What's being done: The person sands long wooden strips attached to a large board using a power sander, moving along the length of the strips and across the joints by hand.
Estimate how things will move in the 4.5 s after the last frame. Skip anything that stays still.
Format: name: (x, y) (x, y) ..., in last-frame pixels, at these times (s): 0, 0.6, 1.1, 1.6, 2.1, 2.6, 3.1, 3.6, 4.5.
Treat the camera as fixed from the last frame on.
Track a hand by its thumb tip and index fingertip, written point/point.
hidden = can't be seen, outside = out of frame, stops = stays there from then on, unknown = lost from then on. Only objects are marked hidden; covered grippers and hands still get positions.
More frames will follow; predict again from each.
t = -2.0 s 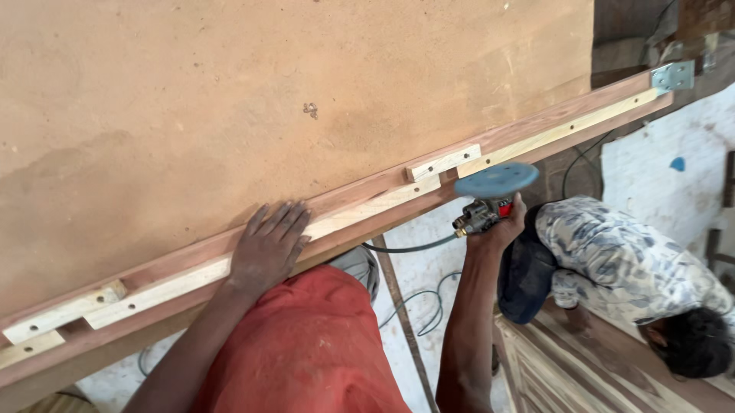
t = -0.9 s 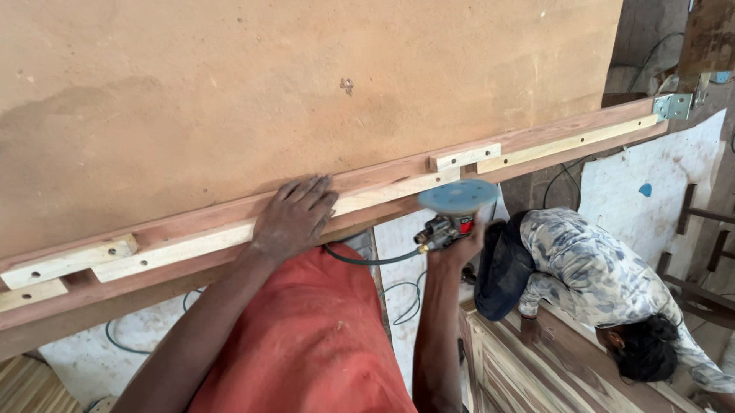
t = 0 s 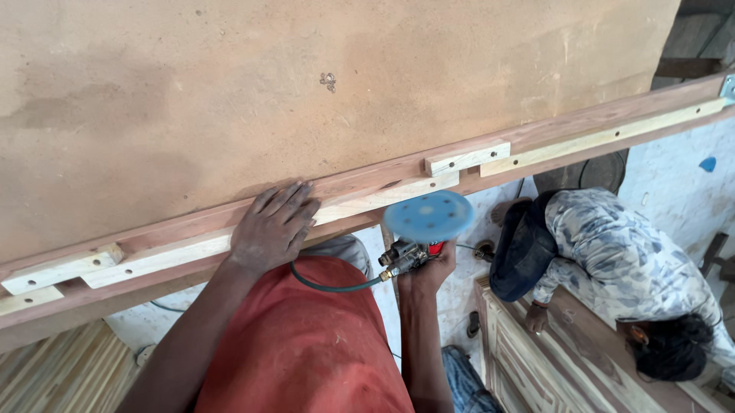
pneumatic orbital sander with blue disc: (423, 235) (348, 236) (287, 230) (406, 228) (384, 231) (261, 231) (215, 235) (185, 244) (177, 247)
left hand: (310, 225)/(316, 199) (277, 202)/(284, 191) (157, 207)/(149, 202) (158, 230)/(136, 223) (161, 230)/(144, 219) (130, 200)/(126, 178) (62, 203)/(62, 191) (41, 207)/(37, 197) (50, 214)/(54, 202)
right hand: (457, 231)/(433, 221) (377, 236)/(368, 234) (317, 231)/(305, 230) (425, 231)/(422, 212) (405, 233)/(400, 216) (284, 231)/(274, 213) (241, 236)/(232, 220) (210, 242)/(200, 228) (198, 248)/(185, 230)

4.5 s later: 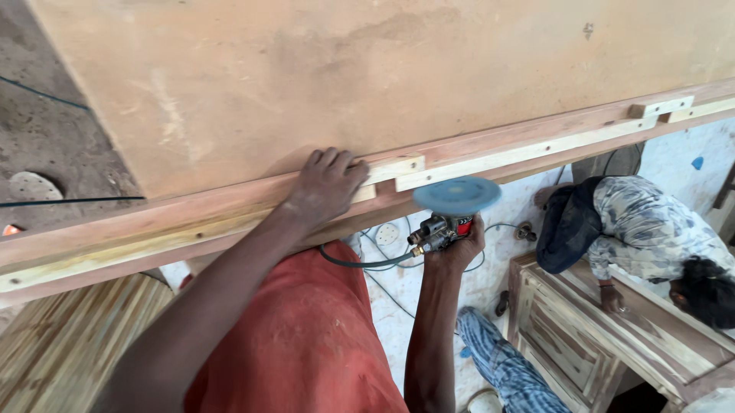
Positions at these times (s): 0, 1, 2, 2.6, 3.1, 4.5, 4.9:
pneumatic orbital sander with blue disc: (451, 215) (597, 192) (491, 214) (369, 227) (333, 226) (330, 235) (322, 231)
left hand: (359, 181)/(361, 169) (262, 188)/(269, 171) (288, 201)/(294, 186) (173, 231)/(190, 202) (166, 224)/(184, 198) (147, 223)/(146, 182) (14, 263)/outside
right hand: (479, 214)/(462, 198) (631, 194)/(621, 182) (526, 213)/(515, 216) (402, 228)/(393, 234) (365, 226)/(356, 230) (358, 232)/(351, 214) (348, 232)/(336, 217)

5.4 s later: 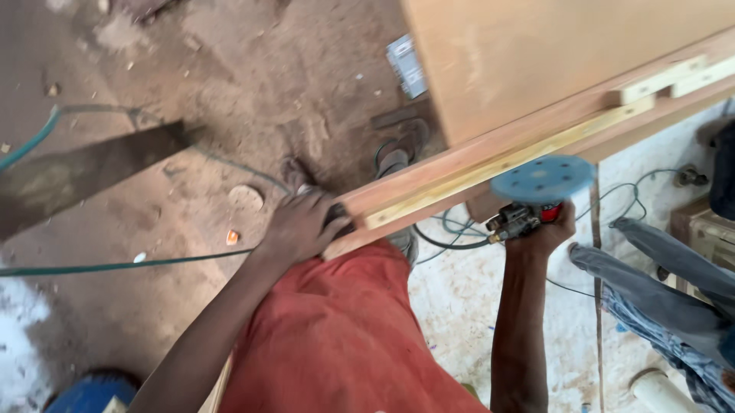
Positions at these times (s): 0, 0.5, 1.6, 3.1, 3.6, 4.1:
pneumatic orbital sander with blue disc: (535, 200) (444, 224) (383, 248) (455, 209) (554, 173) (618, 146)
left hand: (346, 221)/(333, 199) (319, 210)/(319, 200) (313, 208)/(315, 194) (376, 215)/(376, 178) (430, 175)/(436, 158) (492, 151)/(500, 133)
right hand: (565, 199)/(551, 172) (473, 220)/(458, 208) (414, 243)/(399, 236) (485, 205)/(466, 196) (586, 168)/(568, 158) (654, 137)/(645, 128)

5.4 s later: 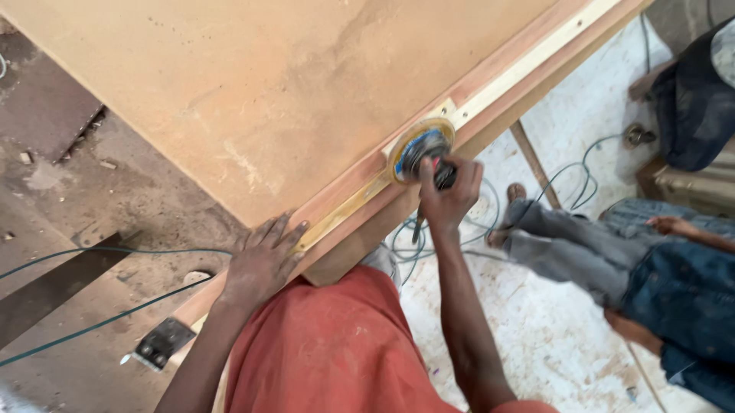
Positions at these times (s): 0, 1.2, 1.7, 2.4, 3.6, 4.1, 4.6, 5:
pneumatic orbital sander with blue disc: (426, 158) (487, 136) (486, 136) (523, 104) (604, 39) outside outside outside
left hand: (302, 255)/(304, 221) (337, 250)/(338, 211) (350, 233)/(347, 201) (384, 212)/(376, 174) (453, 142)/(443, 99) (465, 137)/(446, 98) (619, 19)/outside (570, 62)/(564, 54)
right hand: (426, 159)/(447, 160) (496, 131)/(513, 141) (495, 133)/(512, 140) (541, 97)/(556, 104) (622, 24)/(629, 30) outside outside outside

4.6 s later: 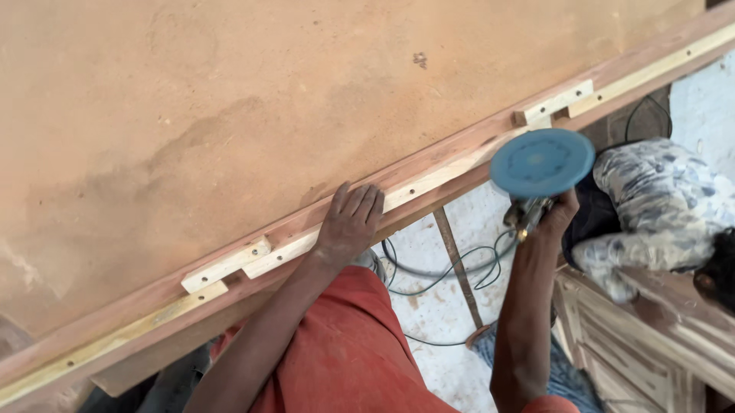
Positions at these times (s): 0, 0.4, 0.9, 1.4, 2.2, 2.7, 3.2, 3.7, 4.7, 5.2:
pneumatic orbital sander with blue disc: (539, 181) (495, 151) (354, 209) (338, 206) (351, 202) (286, 241) (287, 236) (265, 238) (179, 261) (148, 273)
left hand: (378, 215)/(380, 192) (329, 244)/(326, 234) (245, 221)/(204, 225) (219, 222)/(201, 226) (165, 251)/(147, 253) (151, 258)/(133, 262) (153, 258)/(131, 260) (179, 242)/(158, 243) (125, 310)/(111, 322) (123, 324)/(116, 332)
right hand: (566, 170)/(555, 157) (473, 145)/(476, 130) (334, 212)/(341, 200) (317, 207)/(328, 198) (327, 204)/(343, 193) (263, 242)/(278, 228) (264, 236)/(279, 222) (244, 239)/(258, 229) (159, 263)/(172, 256) (127, 278)/(142, 269)

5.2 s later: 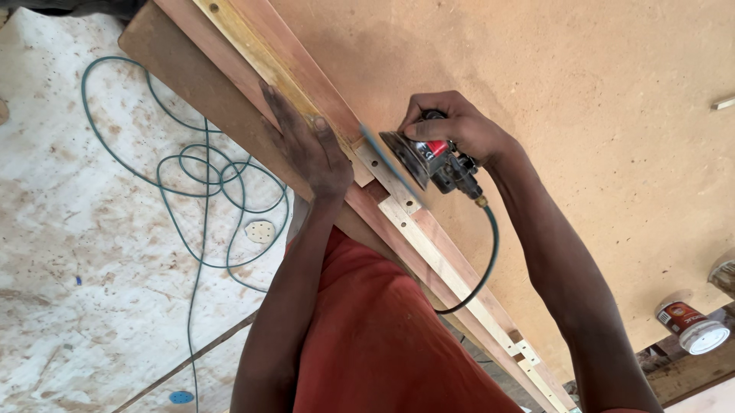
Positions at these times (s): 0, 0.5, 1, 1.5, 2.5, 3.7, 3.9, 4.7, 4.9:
pneumatic orbital sander with blue disc: (421, 156) (432, 163) (449, 186) (447, 189) (472, 199) (524, 182) (472, 251) (438, 252) (428, 246)
left hand: (316, 118)/(269, 89) (327, 121)/(280, 91) (330, 118)/(282, 89) (337, 117)/(289, 88) (337, 114)/(280, 86) (401, 184)/(386, 175) (387, 128)/(357, 128) (393, 119)/(358, 117) (397, 118)/(362, 115)
right hand: (410, 135)/(408, 136) (421, 141)/(416, 143) (438, 163)/(439, 168) (439, 165)/(439, 172) (455, 173)/(456, 183) (523, 183)/(544, 171) (475, 237)/(469, 222) (431, 231)/(433, 228) (427, 227)/(430, 223)

